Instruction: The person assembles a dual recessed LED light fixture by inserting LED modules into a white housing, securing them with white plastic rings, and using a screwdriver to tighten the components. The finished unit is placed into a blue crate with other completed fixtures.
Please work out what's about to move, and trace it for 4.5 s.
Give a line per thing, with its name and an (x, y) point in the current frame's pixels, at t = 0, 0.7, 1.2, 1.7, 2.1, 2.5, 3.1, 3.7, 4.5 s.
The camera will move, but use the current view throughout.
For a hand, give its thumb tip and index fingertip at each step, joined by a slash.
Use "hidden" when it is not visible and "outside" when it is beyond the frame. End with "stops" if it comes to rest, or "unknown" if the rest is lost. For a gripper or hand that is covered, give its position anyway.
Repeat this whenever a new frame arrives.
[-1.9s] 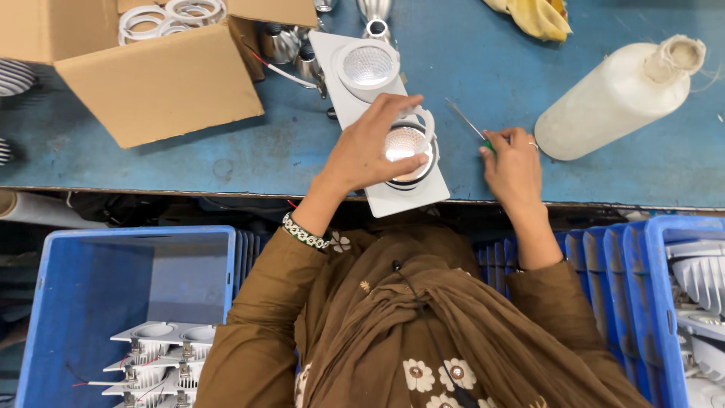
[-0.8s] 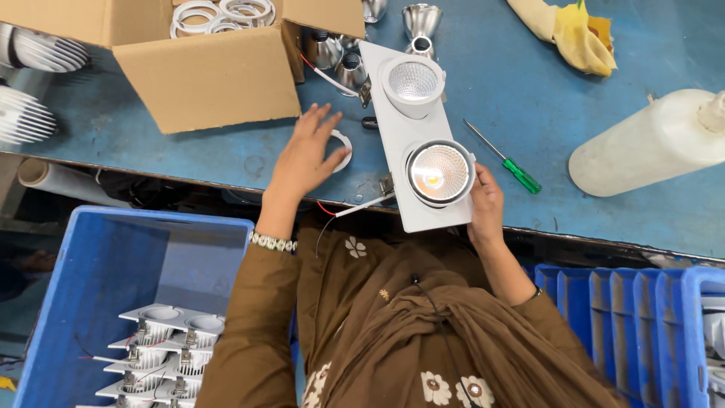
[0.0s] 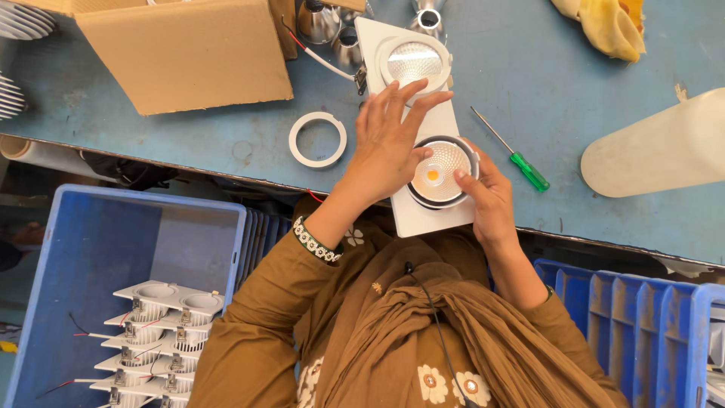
white plastic ring: (317, 139) (317, 139) (316, 141) (314, 137) (346, 114) (445, 159) (443, 157) (440, 160) (437, 160)
left hand: (428, 154)/(445, 96) (438, 178)/(441, 129) (313, 139)/(312, 123) (346, 161)/(295, 111) (377, 156)/(339, 89) (449, 199)/(443, 116) (450, 199)/(438, 115) (451, 203)/(434, 116) (450, 203)/(426, 117)
right hand: (459, 171)/(459, 141) (506, 166)/(477, 143) (492, 167)/(470, 149) (488, 167)/(468, 155) (486, 161)/(466, 147) (469, 162)/(457, 147) (467, 162)/(454, 151) stops

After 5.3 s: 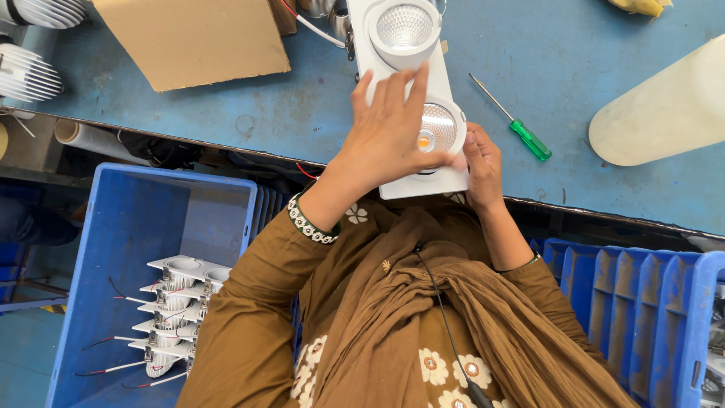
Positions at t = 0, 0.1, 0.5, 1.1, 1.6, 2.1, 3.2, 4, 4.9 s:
left hand: (465, 165)/(424, 62) (487, 142)/(439, 45) (497, 148)/(455, 73) (378, 82)/(337, 41) (375, 101)/(390, 90) (375, 101)/(391, 94) (414, 120)/(402, 82) (390, 81)/(399, 72) (385, 83)/(406, 86)
right hand: (470, 135)/(453, 127) (469, 136)/(453, 125) (469, 133)/(451, 126) (492, 119)/(497, 55) (355, 140)/(391, 53) (351, 133)/(388, 40) (419, 122)/(417, 95) (399, 103)/(427, 19) (393, 125)/(446, 17)

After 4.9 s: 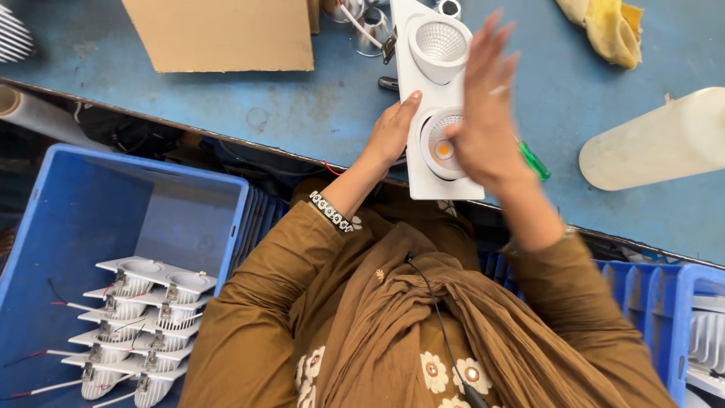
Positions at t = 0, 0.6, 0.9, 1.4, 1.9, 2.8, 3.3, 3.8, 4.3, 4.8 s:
white dual LED light fixture: (437, 96) (443, 93) (445, 89) (438, 87) (433, 92) (426, 96) (433, 94) (449, 92) (511, 136) (526, 187)
white plastic ring: (453, 143) (462, 143) (464, 136) (453, 136) (442, 135) (424, 138) (434, 138) (445, 135) (481, 206) (492, 250)
left hand: (418, 90)/(431, 96) (421, 91)/(432, 105) (420, 91)/(432, 102) (410, 94)/(424, 105) (423, 63)/(396, 39) (473, 112)/(473, 79) (451, 78)/(457, 61) (414, 107)/(410, 100) (464, 178)/(465, 163) (474, 221)/(479, 200)
right hand: (454, 124)/(511, 32) (415, 81)/outside (427, 44)/outside (541, 37)/(535, 9) (463, 137)/(451, 128) (469, 134)/(449, 121) (472, 131)/(458, 120) (470, 136)/(472, 129) (609, 104)/(569, 88) (659, 154)/outside

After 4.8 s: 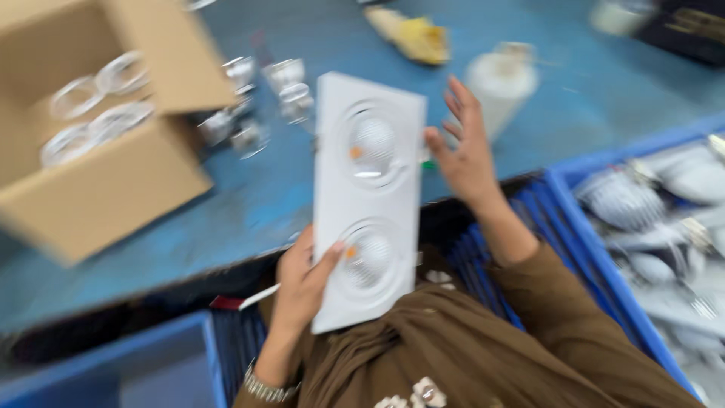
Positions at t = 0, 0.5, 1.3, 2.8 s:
white dual LED light fixture: (366, 198) (448, 257) outside outside
white plastic ring: (366, 258) (417, 306) outside outside
left hand: (339, 244)/(339, 226) (395, 277)/(400, 255) (397, 140)/(399, 137) (409, 157)/(411, 155)
right hand: (422, 135)/(442, 91) (443, 281)/(444, 243) outside outside

